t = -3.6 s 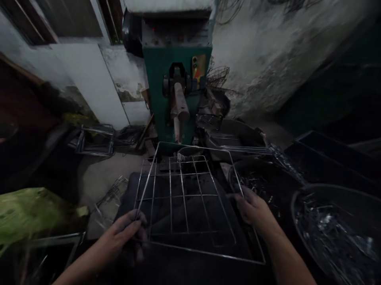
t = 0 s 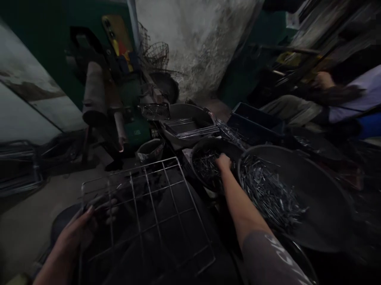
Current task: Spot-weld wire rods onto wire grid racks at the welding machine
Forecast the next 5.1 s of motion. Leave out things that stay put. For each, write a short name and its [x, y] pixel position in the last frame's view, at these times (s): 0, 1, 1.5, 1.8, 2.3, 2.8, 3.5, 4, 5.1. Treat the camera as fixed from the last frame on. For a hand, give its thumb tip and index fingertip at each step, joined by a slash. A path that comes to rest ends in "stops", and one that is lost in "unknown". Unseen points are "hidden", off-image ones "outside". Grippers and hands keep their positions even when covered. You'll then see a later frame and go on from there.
wire grid rack: [140, 222] [123, 257] [130, 247] [128, 251] [118, 261] [119, 237] [124, 212] [126, 211] [143, 198]
rectangular wire frame: [141, 222] [131, 249] [136, 241] [135, 245] [126, 253] [126, 231] [129, 209] [131, 207] [147, 195]
small U-shaped wire bracket: hidden [117, 193] [129, 185] [131, 185] [126, 186] [119, 179] [117, 167] [117, 167] [134, 157]
left hand: [101, 206]/[107, 195] [76, 226]/[90, 211] [74, 229]/[86, 214] [68, 236]/[80, 221] [46, 257]/[58, 242] [49, 237]/[63, 221] [64, 208]/[72, 196] [66, 208]/[77, 196] [94, 181]/[102, 177]
right hand: [220, 159]/[221, 158] [137, 195]/[135, 192] [148, 191]/[140, 190] [148, 188]/[147, 182] [141, 186]/[141, 190] [132, 176]/[134, 176] [131, 162]/[133, 164] [132, 163]/[134, 164] [154, 154]/[154, 156]

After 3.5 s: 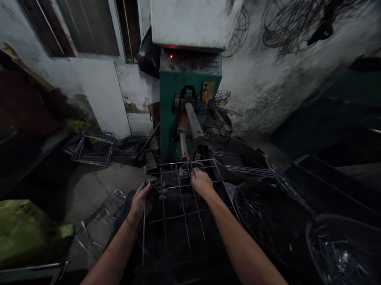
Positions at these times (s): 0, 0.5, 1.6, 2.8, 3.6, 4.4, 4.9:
wire grid rack: [185, 209] [186, 209] [199, 206] [200, 208] [194, 219] [204, 230] [201, 229]
rectangular wire frame: [186, 209] [187, 209] [201, 206] [201, 208] [195, 219] [204, 232] [202, 231]
small U-shaped wire bracket: [181, 172] [181, 172] [197, 169] [197, 171] [196, 178] [203, 187] [203, 186]
left hand: [153, 184]/[155, 179] [154, 185]/[157, 180] [171, 175]/[174, 174] [171, 177]/[174, 176] [167, 187]/[167, 182] [172, 192]/[173, 189] [170, 190]/[172, 188]
right hand: [193, 172]/[192, 175] [194, 173]/[193, 175] [211, 173]/[209, 175] [210, 174]/[208, 175] [213, 184]/[211, 182] [327, 262]/[325, 267] [304, 217]/[301, 215]

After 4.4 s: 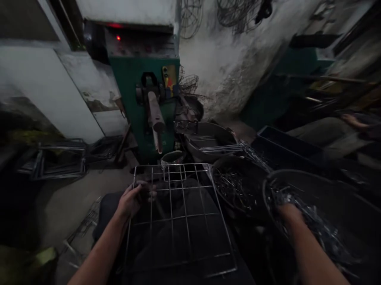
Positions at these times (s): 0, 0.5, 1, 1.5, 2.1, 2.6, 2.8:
wire grid rack: [177, 212] [175, 213] [172, 210] [169, 210] [169, 210] [170, 197] [171, 192]
rectangular wire frame: [178, 214] [175, 214] [172, 212] [171, 211] [171, 211] [172, 198] [172, 193]
small U-shaped wire bracket: [174, 173] [173, 173] [169, 173] [166, 173] [165, 172] [166, 161] [166, 158]
small narrow wire clip: hidden hidden [164, 172] [164, 172] [164, 172] [164, 161] [164, 158]
left hand: [143, 186]/[145, 183] [141, 185]/[144, 182] [139, 185]/[142, 183] [138, 185]/[141, 184] [137, 186]/[140, 184] [138, 173]/[141, 172] [139, 169]/[143, 168]
right hand: [277, 206]/[275, 210] [258, 178]/[257, 176] [176, 166]/[175, 167] [175, 168]/[174, 167] [175, 169]/[174, 169] [174, 157]/[172, 156] [174, 154]/[172, 153]

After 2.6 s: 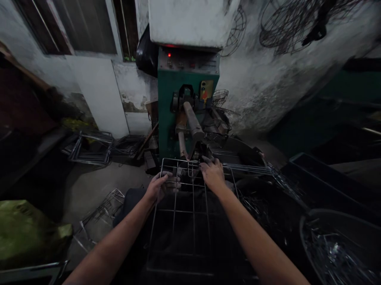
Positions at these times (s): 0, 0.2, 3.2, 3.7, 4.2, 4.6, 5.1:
wire grid rack: [195, 207] [196, 202] hidden hidden [187, 211] [190, 206] [190, 205]
rectangular wire frame: [196, 209] [197, 203] hidden hidden [187, 213] [192, 208] [192, 206]
small U-shaped wire bracket: [194, 169] [194, 166] hidden hidden [184, 166] [187, 165] [187, 165]
small narrow wire clip: [190, 169] [190, 166] hidden hidden [184, 163] stops
long hairpin wire rod: hidden hidden hidden hidden hidden [212, 208] [195, 199]

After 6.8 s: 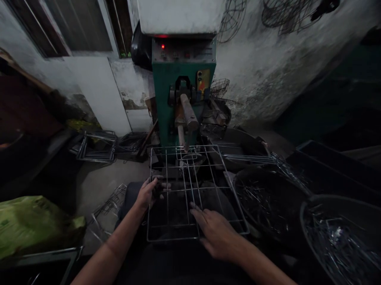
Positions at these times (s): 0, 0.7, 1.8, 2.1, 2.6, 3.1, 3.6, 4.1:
wire grid rack: [192, 187] [191, 176] [192, 177] [192, 177] [184, 159] [178, 149] [175, 142] [172, 138]
rectangular wire frame: [193, 188] [192, 178] [193, 178] [193, 178] [185, 160] [179, 151] [176, 144] [173, 139]
small U-shaped wire bracket: [186, 154] [185, 145] [185, 145] [184, 144] [171, 132] [169, 124] [166, 119] [165, 118]
small narrow wire clip: [186, 151] [185, 144] hidden hidden hidden hidden hidden hidden
long hairpin wire rod: [193, 188] [193, 176] [193, 176] [193, 175] [187, 160] [182, 148] [177, 140] [174, 136]
left hand: [158, 179]/[161, 178] [160, 170]/[162, 169] [160, 171]/[163, 169] [160, 170]/[162, 168] [155, 156]/[158, 153] [152, 147]/[155, 144] [149, 141]/[151, 138] [148, 138]/[150, 136]
right hand: [206, 243]/[191, 212] [203, 222]/[191, 196] [205, 222]/[192, 196] [207, 220]/[194, 192] [207, 183]/[207, 176] [199, 168]/[200, 161] [194, 157]/[193, 151] [191, 152]/[189, 147]

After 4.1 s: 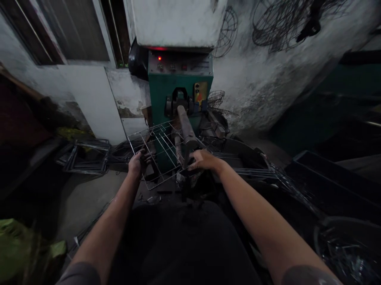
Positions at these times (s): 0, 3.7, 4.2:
wire grid rack: [168, 152] hidden [193, 198]
rectangular wire frame: [169, 154] hidden [194, 198]
long hairpin wire rod: [170, 150] hidden [197, 196]

